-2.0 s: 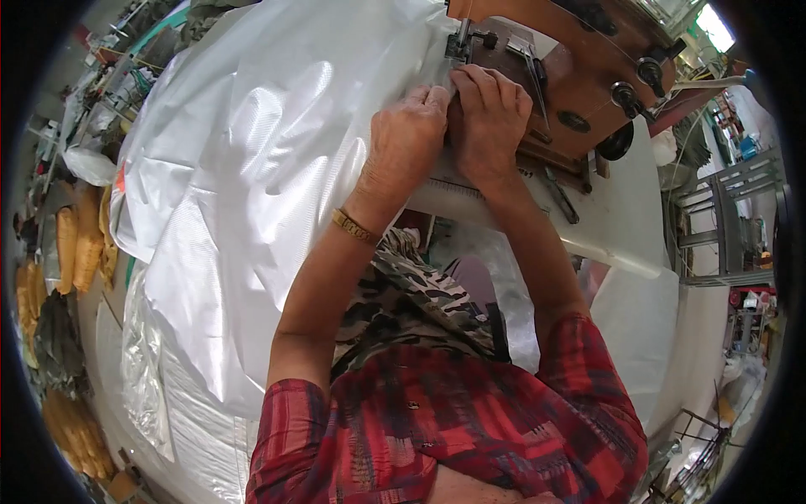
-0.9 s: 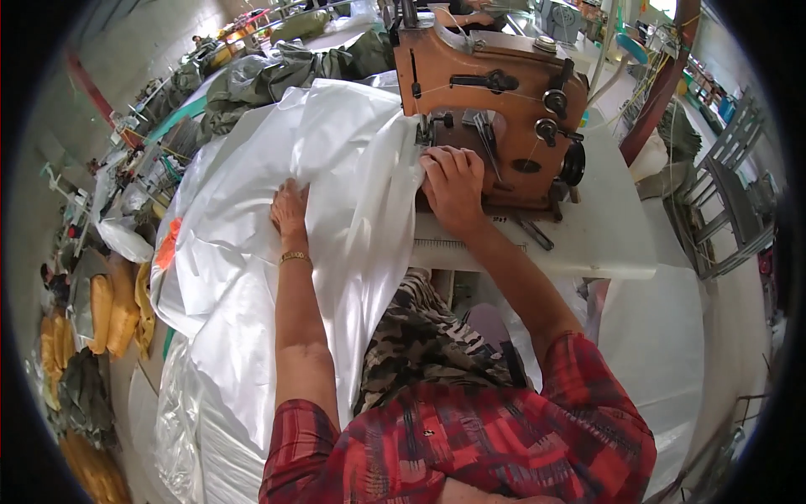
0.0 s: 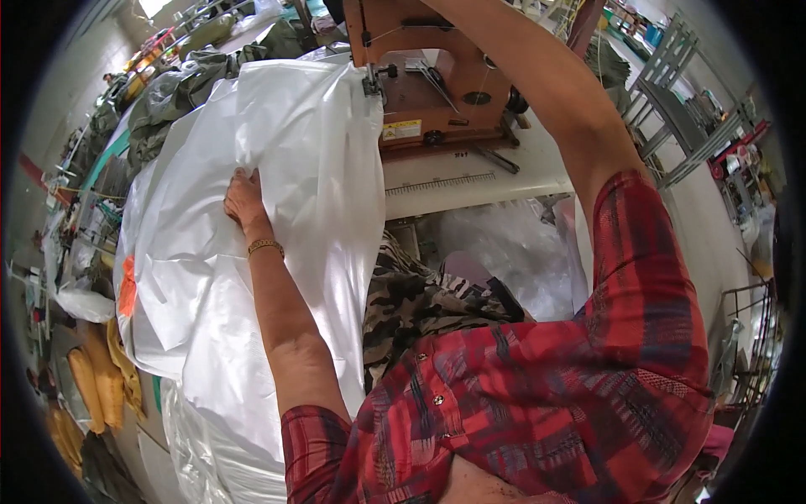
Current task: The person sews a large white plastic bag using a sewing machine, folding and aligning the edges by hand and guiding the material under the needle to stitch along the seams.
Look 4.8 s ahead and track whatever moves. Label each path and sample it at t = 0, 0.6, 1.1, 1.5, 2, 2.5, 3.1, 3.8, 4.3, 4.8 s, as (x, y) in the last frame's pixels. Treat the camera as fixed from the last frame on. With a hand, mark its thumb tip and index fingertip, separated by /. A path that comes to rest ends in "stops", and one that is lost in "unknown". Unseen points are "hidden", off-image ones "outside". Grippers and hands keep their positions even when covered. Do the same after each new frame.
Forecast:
large white plastic bag: (258, 227) (266, 239) (256, 246) (248, 290) (180, 352) (182, 305) (261, 267) (264, 262) (258, 258) (255, 254)
left hand: (256, 172)/(243, 177) (235, 212)/(222, 223) (323, 285)/(317, 266) (326, 363)/(295, 353) unknown
right hand: outside (390, 117)/(396, 116) (336, 281)/(326, 261) (183, 220)/(209, 234) (304, 294)/(325, 246) (306, 298)/(308, 300) (382, 293)/(397, 282) (382, 98)/(382, 98) (378, 98)/(380, 98) (376, 94)/(379, 94)

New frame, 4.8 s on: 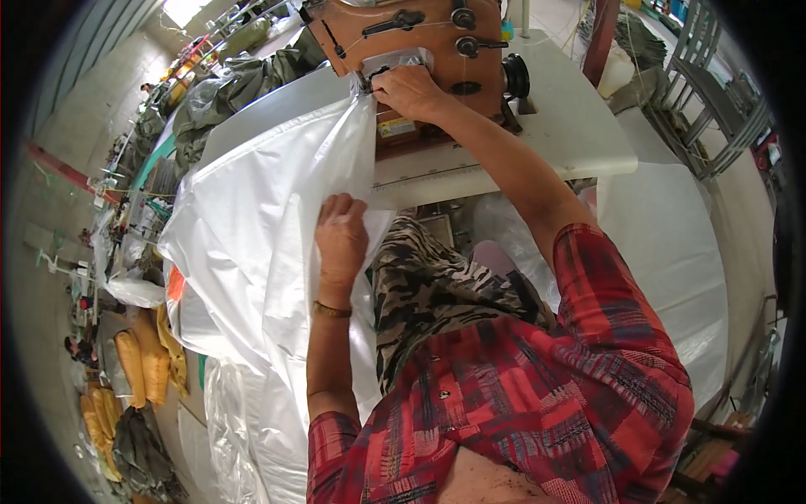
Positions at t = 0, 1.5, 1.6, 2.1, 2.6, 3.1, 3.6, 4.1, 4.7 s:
large white plastic bag: (271, 239) (293, 263) (294, 257) (300, 254) (305, 240) (295, 258) (295, 248) (298, 244) (298, 242)
left hand: (354, 215)/(363, 210) (218, 331)/(211, 299) (194, 295)/(205, 281) (221, 236)/(217, 241) (305, 260)/(307, 256) (316, 251)/(310, 243) (345, 262)/(340, 264) (303, 254)/(300, 252) (348, 260)/(353, 267)
right hand: (378, 92)/(383, 91) (328, 248)/(320, 258) (336, 254)/(334, 270) (371, 319)/(373, 328) (352, 343)/(355, 331) (371, 248)/(365, 219) (381, 284)/(385, 262) (383, 265)/(397, 256) (358, 306)/(362, 296)

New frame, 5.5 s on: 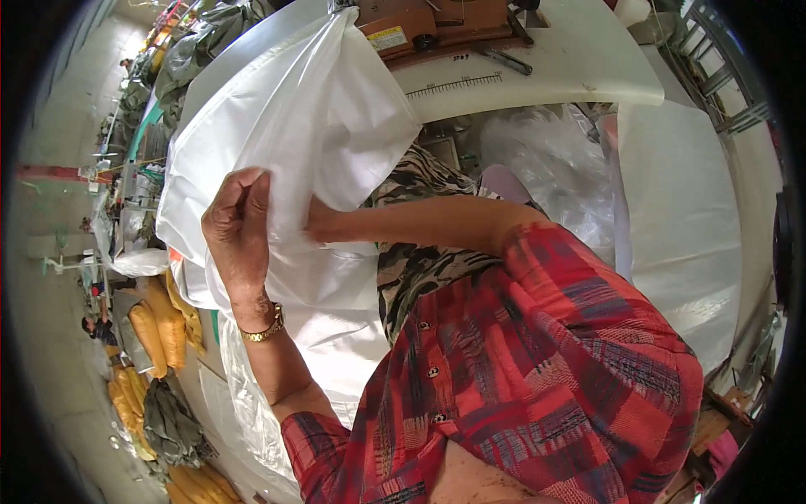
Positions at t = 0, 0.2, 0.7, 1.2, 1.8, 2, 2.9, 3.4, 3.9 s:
large white plastic bag: (277, 170) (280, 154) (279, 153) (275, 167) (281, 177) (282, 182) (300, 176) (295, 168) (268, 169)
left hand: (262, 180)/(261, 173) (327, 188)/(333, 175) (357, 204)/(362, 184) (351, 198)/(354, 192) (379, 192)/(378, 192) (385, 189)/(381, 189) (319, 124)/(323, 111) (255, 88)/(256, 80) (363, 39)/(349, 31)
right hand: (279, 218)/(276, 205) (260, 168)/(259, 159) (330, 193)/(317, 189) (415, 131)/(419, 122) (396, 238)/(418, 230) (400, 252)/(413, 242) (388, 119)/(385, 108) (382, 125)/(386, 116) (377, 122)/(377, 116)

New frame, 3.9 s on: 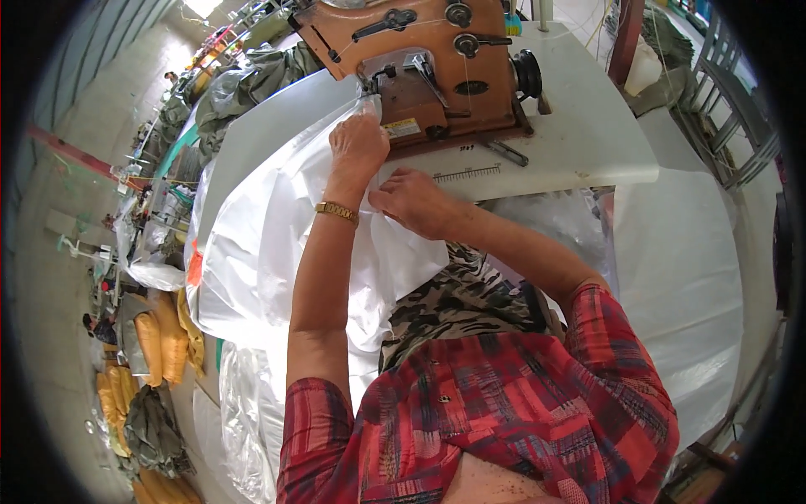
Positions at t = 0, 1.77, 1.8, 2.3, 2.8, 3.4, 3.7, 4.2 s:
large white plastic bag: (290, 239) (298, 238) (298, 237) (296, 238) (294, 243) (304, 242) stops
metal tweezers: (432, 86) (396, 113) (395, 113) (389, 113) (390, 116) (393, 110) (392, 104) (380, 106)
left hand: (379, 130)/(368, 120) (368, 122)/(373, 103) stops
right hand: (385, 211)/(385, 205) (399, 126)/(393, 133) (399, 125)/(392, 133) (389, 124)/(383, 123) (393, 134)/(392, 125) (403, 128)/(401, 110) (409, 122)/(404, 106) (406, 122)/(397, 110)

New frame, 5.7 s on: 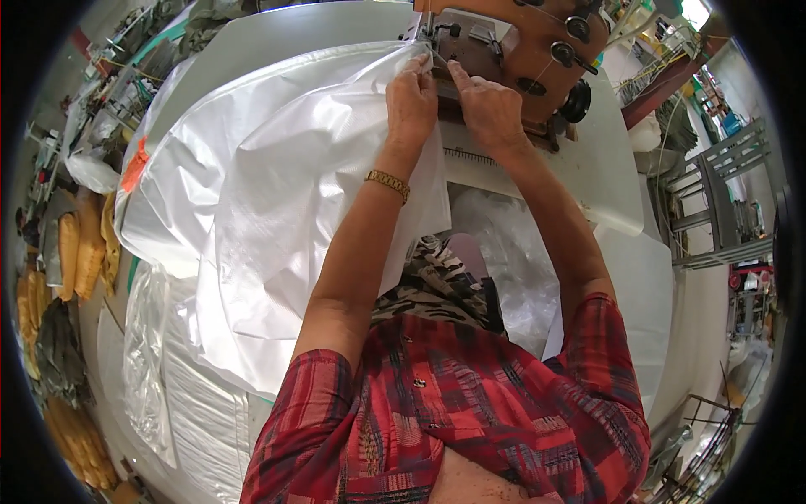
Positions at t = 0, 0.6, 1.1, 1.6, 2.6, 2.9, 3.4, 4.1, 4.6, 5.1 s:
metal tweezers: (446, 62) (446, 64) (444, 63) (439, 61) (436, 61) (479, 42) (482, 47) (486, 55) stops
left hand: (426, 74)/(424, 56) (425, 74)/(424, 55) (424, 77)/(424, 60) (424, 79)/(424, 61) (417, 77)/(419, 61) (417, 76)/(419, 60) (419, 82)/(421, 62) (423, 81)/(427, 62) (416, 72)/(420, 53) (422, 73)/(409, 60)
right hand: (467, 93)/(453, 63) (467, 94)/(453, 67) (462, 93)/(451, 65) (460, 92)/(447, 63) (461, 88)/(446, 61) (493, 75)/(490, 52) (454, 28)/(467, 16) outside (420, 163)/(424, 181) (387, 188)/(402, 190)

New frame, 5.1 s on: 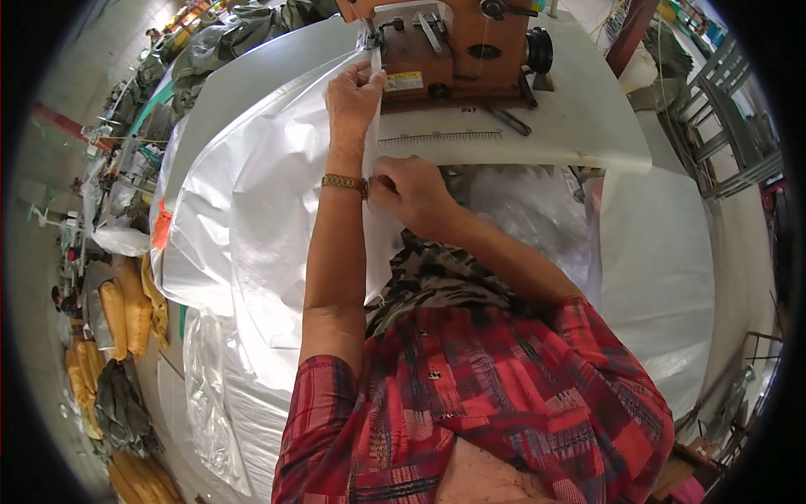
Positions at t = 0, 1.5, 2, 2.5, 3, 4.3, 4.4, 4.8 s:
large white plastic bag: (277, 208) (275, 205) (281, 201) (274, 211) (291, 221) (304, 233) (306, 232) (311, 231)
left hand: (382, 74)/(369, 66) (376, 91)/(383, 94) (377, 84)/(381, 88) (384, 100)/(379, 105) (380, 246)/(372, 243) (349, 249)/(344, 246) (352, 251)/(348, 249) (369, 255)/(369, 254)
right hand: (373, 187)/(388, 186) (388, 89)/(376, 67) (386, 92)/(378, 68) (389, 102)/(376, 75) (414, 207)/(419, 191) (404, 245)/(416, 235) (388, 251)/(399, 247) (375, 291)/(384, 280)

